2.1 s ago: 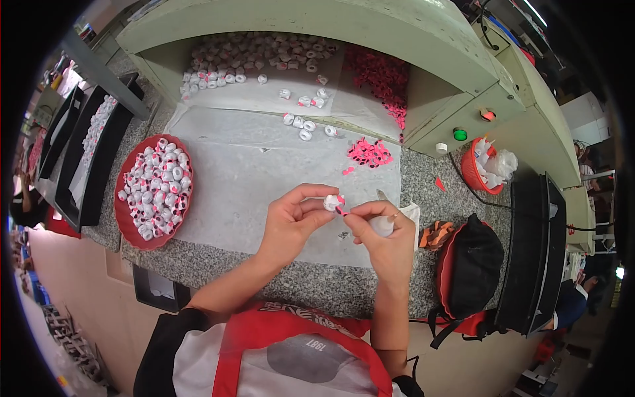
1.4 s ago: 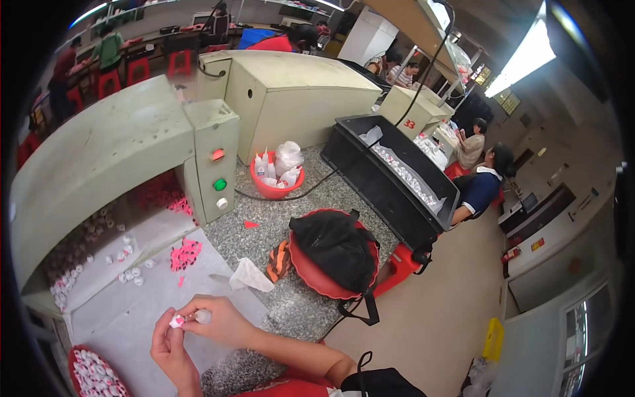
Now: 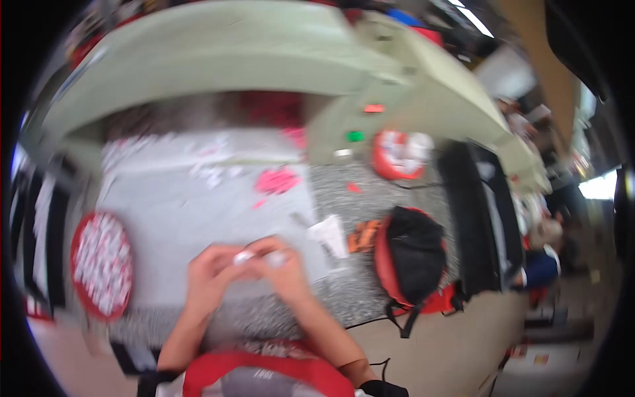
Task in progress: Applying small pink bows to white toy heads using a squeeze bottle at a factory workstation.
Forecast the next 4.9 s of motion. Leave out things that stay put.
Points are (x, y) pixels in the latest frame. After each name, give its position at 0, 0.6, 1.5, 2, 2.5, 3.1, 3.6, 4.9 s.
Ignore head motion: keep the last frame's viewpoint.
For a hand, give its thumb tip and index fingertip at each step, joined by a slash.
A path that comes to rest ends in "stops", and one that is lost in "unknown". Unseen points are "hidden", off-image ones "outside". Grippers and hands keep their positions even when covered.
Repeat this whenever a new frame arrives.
translucent squeeze bottle: (276, 259) (239, 259) (245, 269) (261, 260) (250, 254) (250, 241) (263, 237) (287, 283)
white toy head: (243, 258) (210, 261) (213, 271) (78, 236) hidden hidden hidden hidden
white toy head: hidden hidden hidden hidden hidden (185, 188) (217, 241) (233, 242)
left hand: (241, 268)/(236, 251) (221, 263)/(219, 255) (213, 274)/(213, 262) (90, 249)/(82, 236) (203, 146)/(203, 136) (176, 187)/(185, 176) (213, 246)/(221, 231) (236, 256)/(227, 228)
right hand: (246, 260)/(249, 253) (229, 259)/(230, 255) (223, 273)/(225, 272) (232, 261)/(235, 256) (235, 253)/(239, 249) (233, 245)/(234, 243) (253, 250)/(263, 230) (269, 281)/(281, 264)

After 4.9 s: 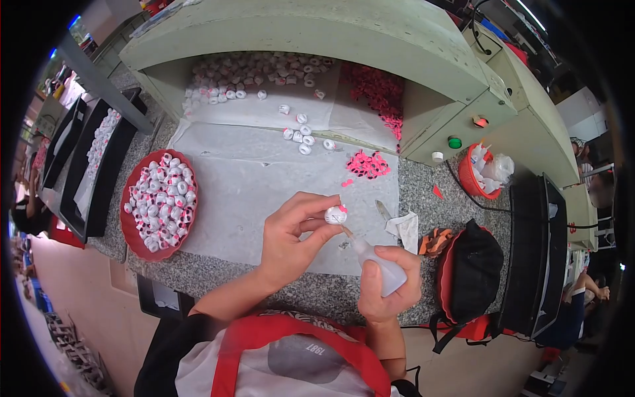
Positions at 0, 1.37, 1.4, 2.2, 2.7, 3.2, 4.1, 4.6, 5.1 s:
translucent squeeze bottle: (382, 268) (364, 240) (369, 243) (394, 235) (416, 275) (394, 273) (395, 280) (395, 281) (364, 196)
white toy head: (335, 214) hidden hidden (325, 212) (356, 214) (343, 220) (340, 219) (340, 221) (315, 215)
white wiping cloth: (405, 229) (343, 215) (346, 217) (404, 240) stops
left hand: (333, 228)/(335, 199) (341, 232)/(343, 222) (345, 235)/(347, 226) (325, 222)/(327, 200) (352, 229)/(351, 201) (343, 233)/(342, 207) (337, 234)/(339, 206) (336, 236)/(339, 207) (310, 227)/(311, 202)
right hand: (365, 261)/(383, 248) (354, 239)/(358, 234) (359, 241)/(364, 237) (386, 239)/(394, 224) (399, 267)/(413, 255) (381, 268)/(393, 256) (381, 272)/(396, 260) (382, 272)/(396, 261) (356, 199)/(365, 192)

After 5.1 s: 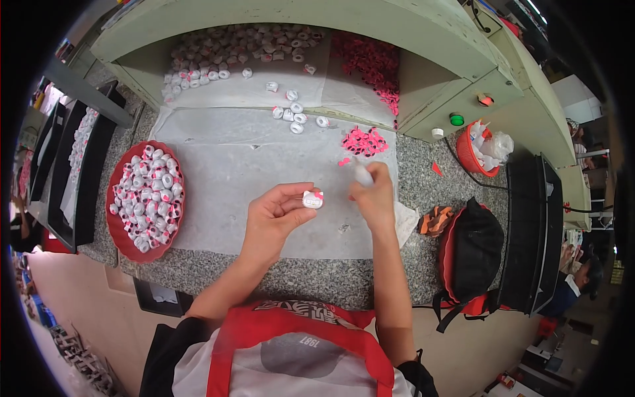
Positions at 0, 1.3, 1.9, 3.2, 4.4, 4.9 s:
translucent squeeze bottle: (362, 175) (366, 221) (357, 207) (321, 216) (388, 220) (399, 268)
white toy head: (313, 198) (327, 206) (325, 198) (285, 214) hidden hidden
white toy head: hidden hidden hidden hidden (307, 174) (334, 208)
small pink bow: (343, 162) (324, 214) (329, 201) hidden hidden hidden
left hand: (309, 212)/(308, 185) (322, 221)/(325, 195) (319, 203)/(323, 191) (279, 223)/(276, 208) (287, 170)/(306, 156) (335, 226)/(334, 187)
right hand: (354, 178)/(362, 170) (335, 216)/(340, 209) (332, 209)/(337, 194) (287, 218)/(290, 207) (379, 225)/(390, 207) (389, 269)/(403, 246)

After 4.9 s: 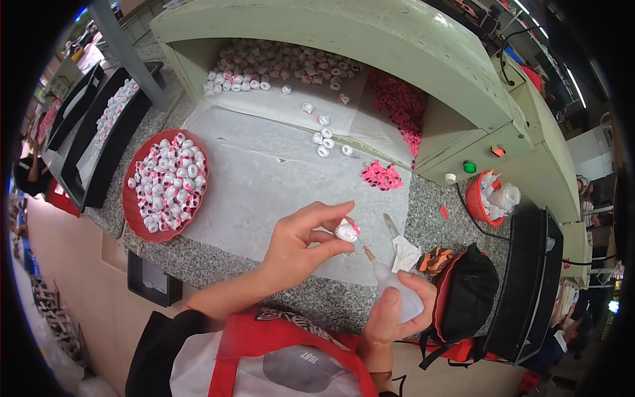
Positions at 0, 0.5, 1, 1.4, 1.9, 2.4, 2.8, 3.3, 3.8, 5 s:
translucent squeeze bottle: (398, 293) (393, 291) (389, 293) (391, 290) (395, 293) (384, 227) (383, 198) (394, 222) (371, 241) (374, 247)
white toy head: (347, 230) (350, 234) (346, 231) (349, 232) (347, 230) (321, 218) (313, 215) (327, 219) (327, 221) (338, 230)
small pink bow: hidden hidden hidden hidden hidden hidden (372, 189) (365, 215) (329, 229) hidden
left hand: (345, 247)/(351, 210) (351, 246)/(353, 222) (344, 243)/(350, 220) (347, 244)/(352, 218) (345, 246)/(348, 216) (321, 232)/(321, 208) (314, 228)/(314, 206) (328, 232)/(328, 207) (325, 231)/(332, 210) (331, 236)/(342, 220)
right hand: (389, 292)/(404, 274) (382, 286)/(394, 273) (376, 282)/(391, 270) (376, 280)/(393, 271) (379, 286)/(396, 273) (382, 227)/(382, 223) (373, 199)/(383, 197) (370, 217)/(370, 211) (339, 234)/(344, 229) (340, 240)/(351, 227)

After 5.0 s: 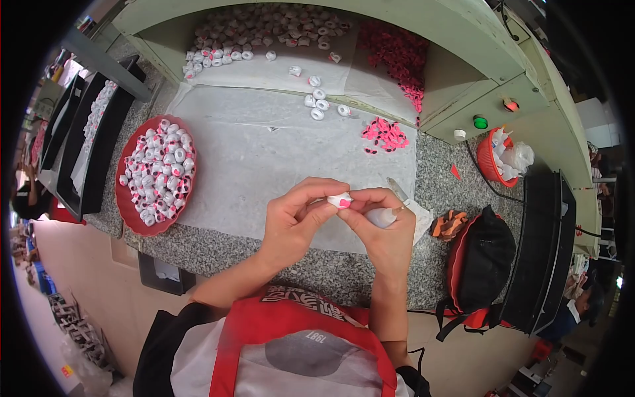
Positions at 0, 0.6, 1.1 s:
translucent squeeze bottle: (381, 216) (388, 232) (356, 214)
white toy head: (339, 200) (349, 217) (318, 207)
left hand: (332, 207)/(342, 189) (339, 229)/(340, 198) (313, 210)/(310, 199)
right hand: (342, 211)/(353, 196) (349, 227)/(358, 212) (324, 212)/(325, 205)

